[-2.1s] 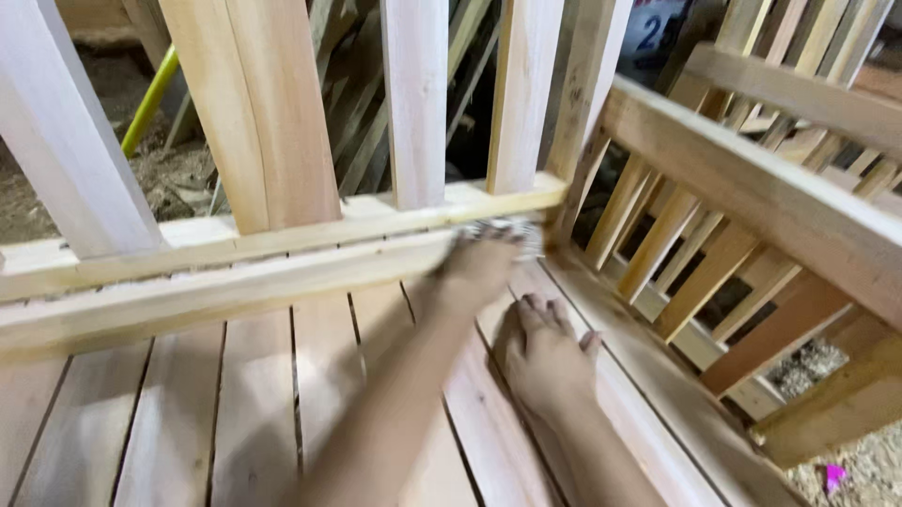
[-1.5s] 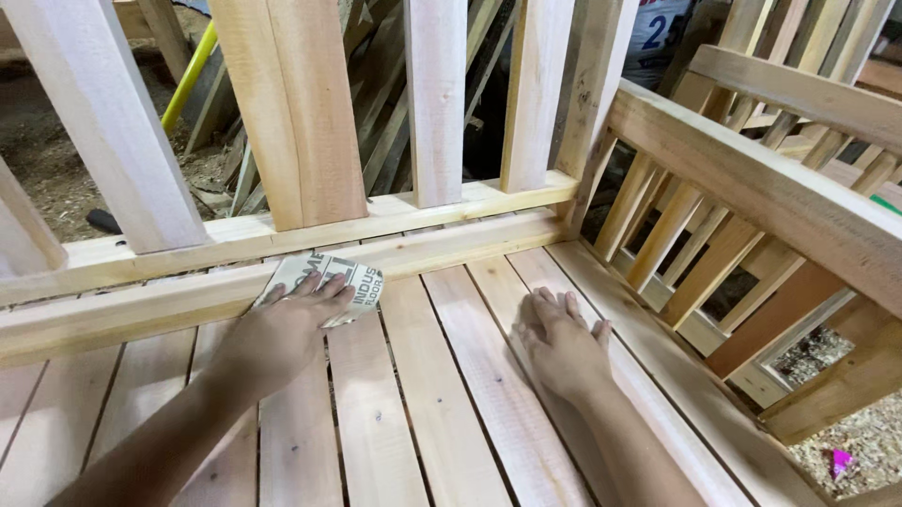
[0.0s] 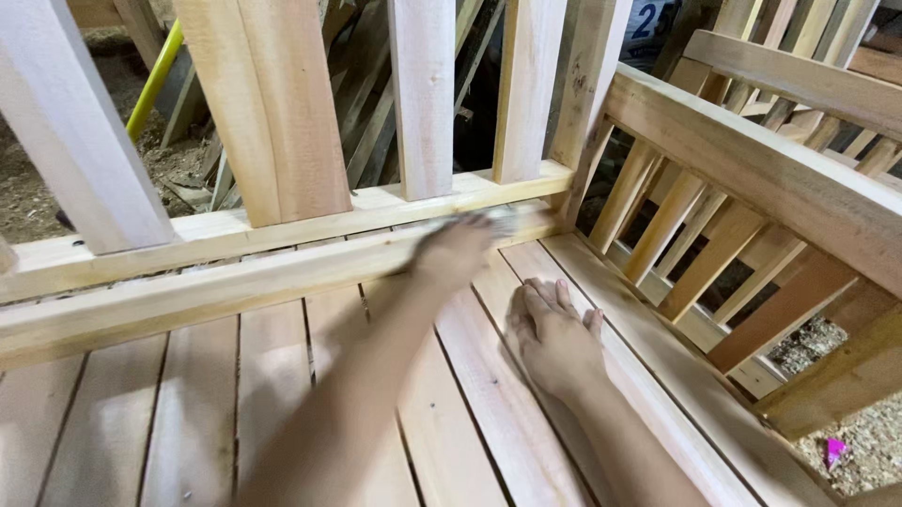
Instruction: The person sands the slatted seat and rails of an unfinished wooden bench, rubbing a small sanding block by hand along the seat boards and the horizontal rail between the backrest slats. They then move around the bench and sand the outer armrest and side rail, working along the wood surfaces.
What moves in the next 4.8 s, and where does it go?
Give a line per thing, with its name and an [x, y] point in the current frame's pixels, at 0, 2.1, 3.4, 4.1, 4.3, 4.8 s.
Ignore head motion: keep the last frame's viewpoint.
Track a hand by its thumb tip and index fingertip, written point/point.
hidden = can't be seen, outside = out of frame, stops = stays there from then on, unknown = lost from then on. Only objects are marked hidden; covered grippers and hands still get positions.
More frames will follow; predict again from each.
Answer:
folded maroon sandpaper with printed white backing: [479, 227] [314, 260] [348, 256] [508, 399] [459, 289] [420, 314]
left hand: [481, 248]/[488, 225] [315, 288]/[354, 258] [351, 274]/[388, 251] [506, 439]/[533, 423] [483, 320]/[486, 304] [424, 345]/[427, 341]
right hand: [517, 317]/[528, 288] [510, 312]/[516, 283] [504, 320]/[513, 282] [593, 278]/[589, 256] [575, 280]/[570, 260] [535, 311]/[530, 282]

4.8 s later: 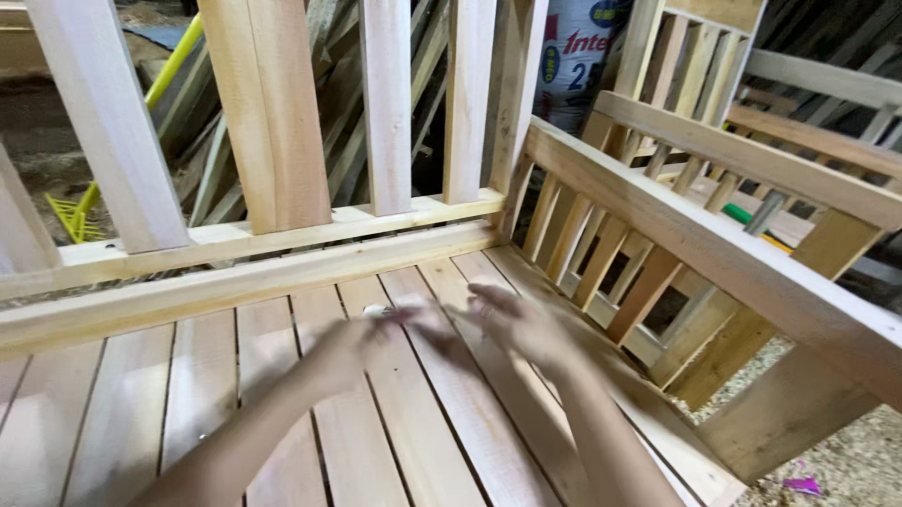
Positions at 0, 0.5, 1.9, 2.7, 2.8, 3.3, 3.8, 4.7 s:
folded maroon sandpaper with printed white backing: [386, 314] [360, 327] [224, 461] outside outside hidden hidden hidden
left hand: [390, 338]/[392, 338] [332, 331]/[307, 294] [138, 417]/[132, 376] outside outside unknown
right hand: [476, 306]/[474, 286] [362, 361]/[346, 314] outside/[143, 455] outside outside unknown

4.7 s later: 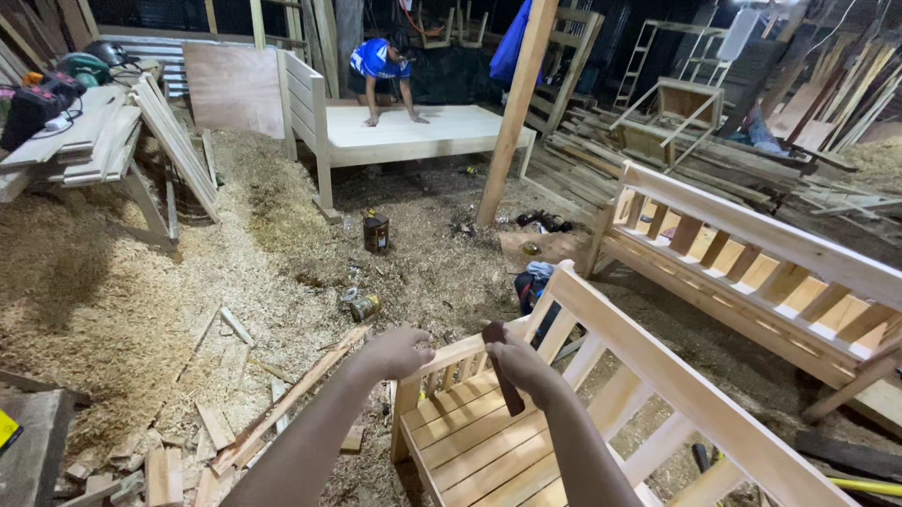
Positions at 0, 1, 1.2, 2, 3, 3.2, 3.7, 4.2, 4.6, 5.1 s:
folded maroon sandpaper with printed white backing: [502, 366] [457, 311] [476, 316] [548, 355] [558, 353] [606, 416] [545, 392] [560, 413] [570, 441] [536, 392]
left hand: [435, 355]/[431, 339] [422, 273]/[424, 267] [453, 278]/[461, 273] [485, 311]/[495, 316] [589, 323]/[609, 327] [598, 341]/[618, 351] [576, 361]/[591, 377] [578, 371]/[588, 393] [584, 405]/[599, 430] [594, 405]/[580, 419]
right hand: [492, 347]/[488, 345] [467, 291]/[460, 295] [486, 304]/[486, 302] [557, 344]/[566, 352] [545, 340]/[562, 336] [600, 398]/[605, 410] [525, 376]/[554, 390] [563, 401]/[570, 426] [586, 436]/[593, 462] [545, 388]/[556, 407]

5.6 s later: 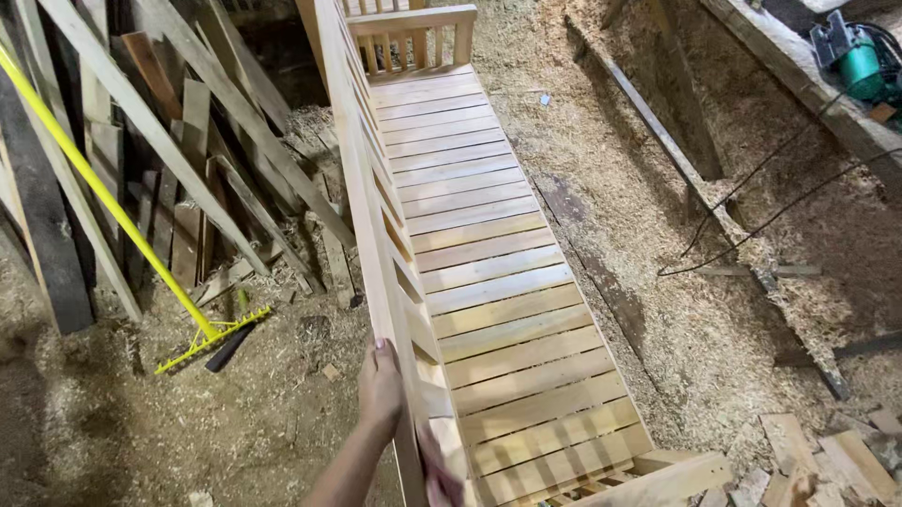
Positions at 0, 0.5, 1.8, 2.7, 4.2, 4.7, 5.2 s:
folded maroon sandpaper with printed white backing: [437, 462] [400, 315] [410, 307] [417, 354] [432, 433] [403, 283] [419, 332]
left hand: [381, 339]/[386, 331] [372, 341]/[389, 351] [380, 334]/[395, 345] [380, 330]/[394, 344] [379, 334]/[391, 340] stops
right hand: [428, 442]/[426, 404] [392, 321]/[390, 310] [402, 304]/[386, 313] [410, 360]/[405, 337] [420, 416]/[408, 390] [393, 282]/[377, 282] [415, 328]/[404, 324]

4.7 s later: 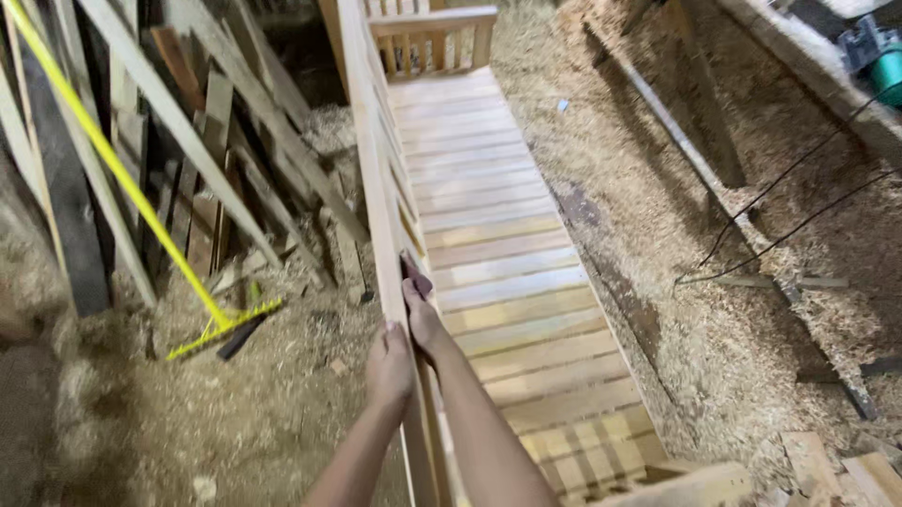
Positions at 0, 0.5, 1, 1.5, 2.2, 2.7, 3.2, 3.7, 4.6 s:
folded maroon sandpaper with printed white backing: [416, 279] [430, 330] [437, 406] [451, 434] [417, 222] [446, 311] [399, 168] [374, 88] [375, 103]
left hand: [391, 325]/[405, 328] [397, 326]/[404, 332] [393, 327]/[398, 329] [396, 318]/[397, 318] [383, 332]/[383, 316] [346, 245]/[359, 233] [335, 210]/[346, 201] [331, 152]/[338, 143] [333, 107]/[342, 98]
right hand: [406, 277]/[390, 278] [426, 326]/[415, 321] [435, 359]/[422, 346] [437, 393]/[429, 372] [393, 224]/[418, 205] [417, 334]/[423, 281] [369, 176]/[391, 136] [341, 100]/[362, 60] [358, 111]/[372, 67]

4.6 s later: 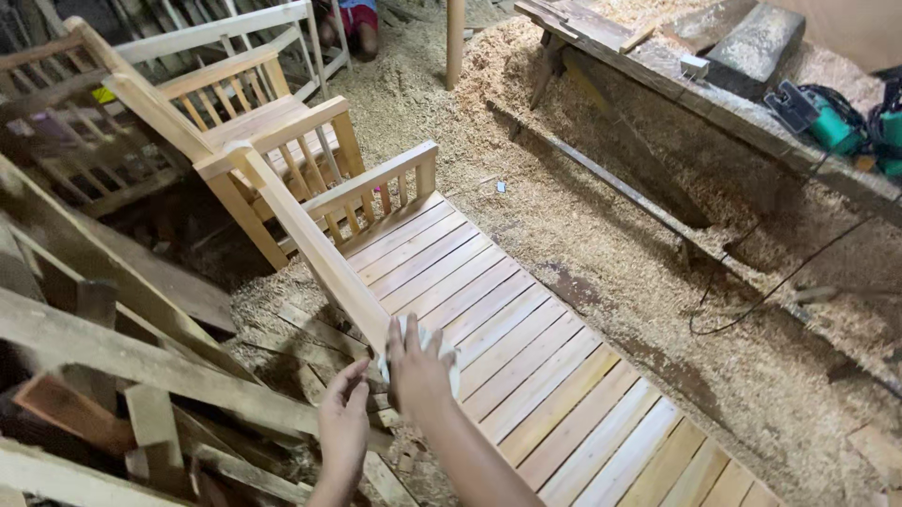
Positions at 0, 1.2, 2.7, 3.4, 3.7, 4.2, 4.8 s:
folded maroon sandpaper with printed white backing: [420, 359] [542, 506] outside outside [549, 504] outside outside
left hand: [365, 384]/[366, 361] [545, 455]/[542, 416] [517, 458]/[522, 439] [526, 462]/[525, 443] [546, 459]/[538, 443] outside outside
right hand: [402, 376]/[396, 315] outside outside outside outside outside outside

